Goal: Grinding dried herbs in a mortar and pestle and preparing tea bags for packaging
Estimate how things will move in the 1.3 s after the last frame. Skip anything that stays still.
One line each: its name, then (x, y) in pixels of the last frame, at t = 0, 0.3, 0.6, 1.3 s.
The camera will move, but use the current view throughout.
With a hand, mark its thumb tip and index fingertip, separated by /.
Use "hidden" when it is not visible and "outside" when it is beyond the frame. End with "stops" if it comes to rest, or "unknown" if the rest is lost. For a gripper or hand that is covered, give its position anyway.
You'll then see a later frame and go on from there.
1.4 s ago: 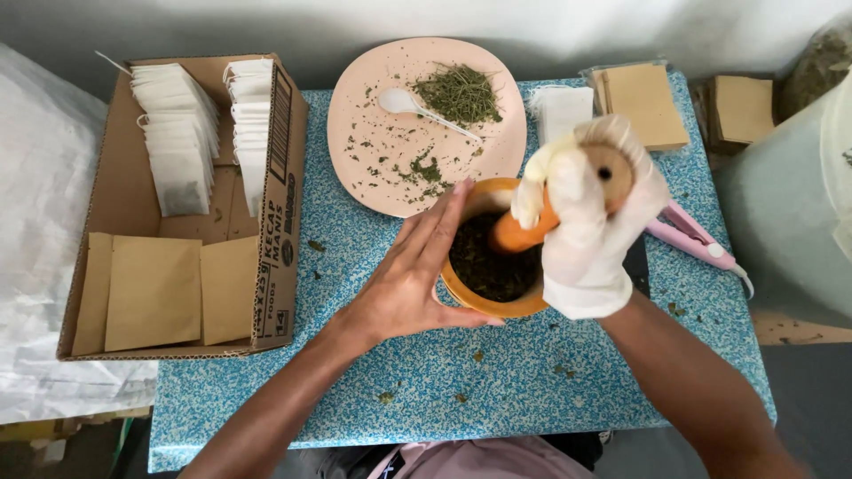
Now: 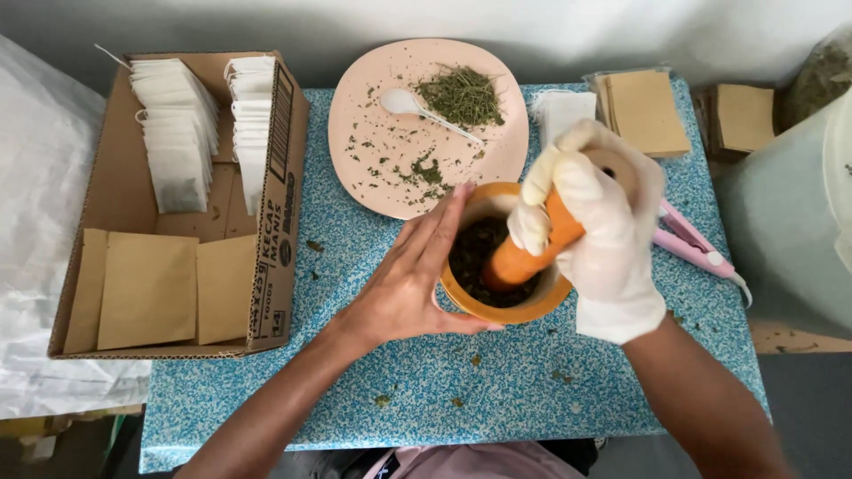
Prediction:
orange wooden pestle: (552, 224) (562, 206) (530, 197) (538, 192)
right hand: (561, 162)/(551, 181) (565, 156)/(558, 166) (576, 104)/(539, 145) (563, 128)/(551, 140)

